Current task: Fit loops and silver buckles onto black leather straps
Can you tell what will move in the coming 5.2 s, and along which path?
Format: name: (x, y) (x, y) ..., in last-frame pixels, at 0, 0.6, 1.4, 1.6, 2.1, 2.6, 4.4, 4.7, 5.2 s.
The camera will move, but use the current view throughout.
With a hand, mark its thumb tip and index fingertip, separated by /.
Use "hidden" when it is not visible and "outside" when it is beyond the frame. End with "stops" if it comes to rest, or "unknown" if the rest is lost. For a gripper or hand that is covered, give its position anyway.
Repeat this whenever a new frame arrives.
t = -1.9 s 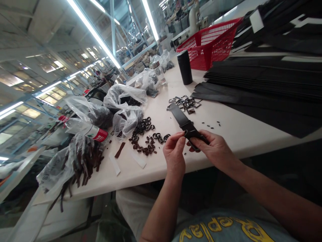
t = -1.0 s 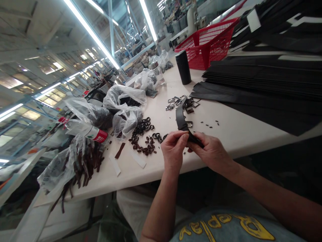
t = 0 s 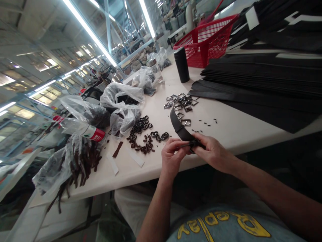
black leather strap with buckle: (184, 133) (184, 131) (156, 136) (168, 138) (175, 141) (173, 142) outside outside outside
black leather strap: hidden hidden hidden hidden hidden hidden hidden (246, 103) (239, 96)
left hand: (189, 146)/(188, 143) (185, 142)/(185, 147) (186, 137)/(193, 134) (186, 136)/(196, 134) (188, 144)/(177, 132) (184, 142)/(178, 130) (173, 150)/(173, 146) (174, 152)/(175, 148) (175, 152)/(176, 147)
right hand: (189, 147)/(188, 147) (186, 141)/(186, 143) (189, 144)/(187, 145) (189, 144)/(185, 144) (187, 146)/(181, 142) (187, 147)/(186, 150) (320, 36)/outside (229, 96)/(230, 91) (232, 95)/(234, 86)

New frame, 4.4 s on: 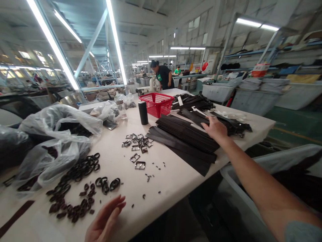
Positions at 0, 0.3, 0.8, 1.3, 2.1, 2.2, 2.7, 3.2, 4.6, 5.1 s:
black leather strap: hidden (181, 150) (176, 145) (153, 207) (139, 224) (139, 222) (142, 214) (157, 189) (144, 213) (147, 210)
black leather loop: hidden hidden hidden (111, 185) (111, 185) (111, 185) (111, 185) (114, 181) (132, 214) (141, 209)
left hand: (120, 205)/(121, 198) (121, 207)/(123, 201) (122, 207)/(125, 198) (117, 209)/(119, 207) (124, 230)/(123, 208) (127, 233)/(127, 214) (126, 239)/(132, 240) (118, 183)/(119, 183) (124, 205)/(130, 206) (138, 204)/(146, 193)
right hand: (202, 122)/(203, 119) (171, 143)/(172, 139) (173, 143)/(174, 137) (167, 215)/(161, 200) (134, 226)/(134, 225) (136, 224)/(137, 225) (142, 213)/(142, 213) (151, 191)/(152, 188) (143, 216)/(140, 219) (147, 208)/(144, 209)

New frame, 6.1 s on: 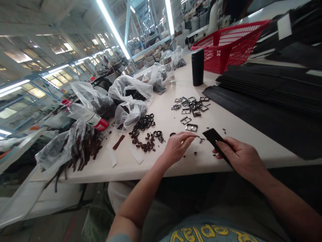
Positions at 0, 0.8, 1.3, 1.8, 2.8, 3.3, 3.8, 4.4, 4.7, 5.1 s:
black leather strap: (221, 148) (226, 149) (226, 153) (228, 157) (221, 170) (221, 171) (208, 162) (202, 161) stops
silver buckle: (192, 128) (190, 126) (202, 142) (210, 151) (221, 152) (211, 155) (199, 145) (192, 146) (196, 152) (198, 152)
left hand: (193, 137)/(198, 137) (193, 129)/(192, 129) (208, 145)/(203, 139) (218, 160)/(212, 156) (207, 150)/(222, 149) (198, 151)/(214, 149) (190, 148)/(194, 141) (186, 147)/(189, 147) (189, 149)/(194, 150) (194, 152)/(196, 145)
right hand: (214, 142)/(213, 150) (218, 139)/(215, 144) (217, 142)/(211, 144) (217, 145)/(212, 148) (216, 157)/(205, 158) (222, 163)/(210, 164) (208, 158)/(196, 153) (200, 156)/(192, 154) (199, 155)/(191, 155) (195, 156)/(192, 156)

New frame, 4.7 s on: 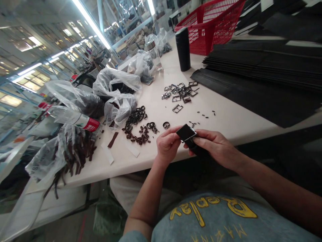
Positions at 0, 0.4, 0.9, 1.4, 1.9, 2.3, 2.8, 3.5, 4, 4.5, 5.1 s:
black leather strap: (194, 143) (195, 143) (192, 144) (191, 145) (184, 146) (183, 146) (192, 155) (188, 150) (213, 164) (180, 121) (187, 114)
silver buckle: (189, 136) (190, 136) (187, 137) (184, 139) (184, 140) (183, 142) (186, 141) (181, 149) (182, 144) (183, 139) (194, 127)
black leather loop: hidden hidden hidden hidden hidden hidden hidden hidden hidden (180, 124) (188, 116)
left hand: (182, 135)/(186, 135) (187, 137)/(188, 130) (186, 141)/(184, 138) (183, 141)/(181, 138) (183, 144)/(182, 142) (178, 142)/(181, 136) (168, 149)/(187, 145) (183, 151)/(179, 148) (204, 169)/(214, 169) (186, 143)/(186, 142) (200, 139)/(199, 140)
right hand: (191, 139)/(184, 140) (188, 140)/(185, 141) (185, 146)/(188, 150) (185, 148)/(190, 154) (185, 150)/(187, 154) (185, 151)/(187, 157) (185, 148)/(186, 153) (188, 155)/(196, 160) (218, 155)/(230, 162) (190, 144)/(187, 140) (191, 131)/(184, 132)

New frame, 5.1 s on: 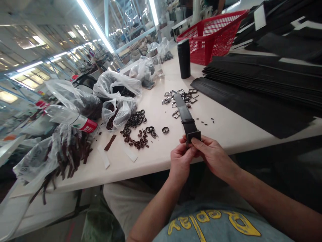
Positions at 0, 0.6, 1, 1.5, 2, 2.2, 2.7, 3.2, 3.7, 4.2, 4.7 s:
black leather strap: (187, 120) (191, 118) (190, 118) (185, 125) (183, 125) (187, 121) (192, 123) (179, 123) (178, 125) (180, 125) (179, 129)
silver buckle: (193, 134) (197, 127) (194, 129) (189, 133) (192, 133) (194, 134) (197, 134) hidden hidden hidden hidden
black leather loop: (166, 130) (166, 129) (176, 129) (186, 129) (191, 135) (194, 138) hidden hidden hidden hidden hidden
left hand: (200, 146)/(198, 147) (166, 131)/(168, 129) (178, 129)/(179, 125) (187, 129)/(187, 128) (192, 137)/(191, 133) (195, 140)/(196, 137) (187, 129)/(185, 133) (179, 123)/(188, 124) (189, 133)/(193, 128) (190, 134)/(193, 128) (197, 138)/(199, 132)
right hand: (190, 138)/(184, 138) (195, 131)/(191, 133) (193, 133)/(190, 136) (187, 140)/(188, 144) (186, 141)/(188, 145) (191, 146)/(191, 145) (198, 138)/(194, 143) (187, 140)/(188, 143) (187, 141)/(189, 144) (187, 141)/(189, 144) (190, 147)/(185, 141)

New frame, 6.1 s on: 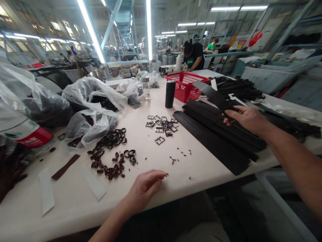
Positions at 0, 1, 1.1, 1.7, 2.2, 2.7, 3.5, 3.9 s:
black leather strap: (220, 101) (240, 115) (240, 115) hidden hidden hidden hidden hidden
black leather strap: (209, 143) (203, 135) (199, 136) (169, 187) (164, 190) (169, 192) (175, 169) (177, 170)
black leather loop: hidden hidden hidden (129, 155) (129, 155) (129, 155) (130, 148) (138, 155)
left hand: (161, 180)/(168, 176) (162, 183)/(168, 180) (162, 181)/(167, 175) (149, 175)/(148, 167) (153, 183)/(152, 171) (161, 189)/(164, 187) (128, 151)/(131, 152) (137, 152)/(137, 155)
right hand: (223, 112)/(223, 116) (194, 131)/(194, 131) (193, 133)/(192, 134) (174, 191)/(172, 178) (159, 191)/(157, 182) (161, 190)/(161, 190) (172, 172)/(172, 170) (172, 169)/(172, 169)

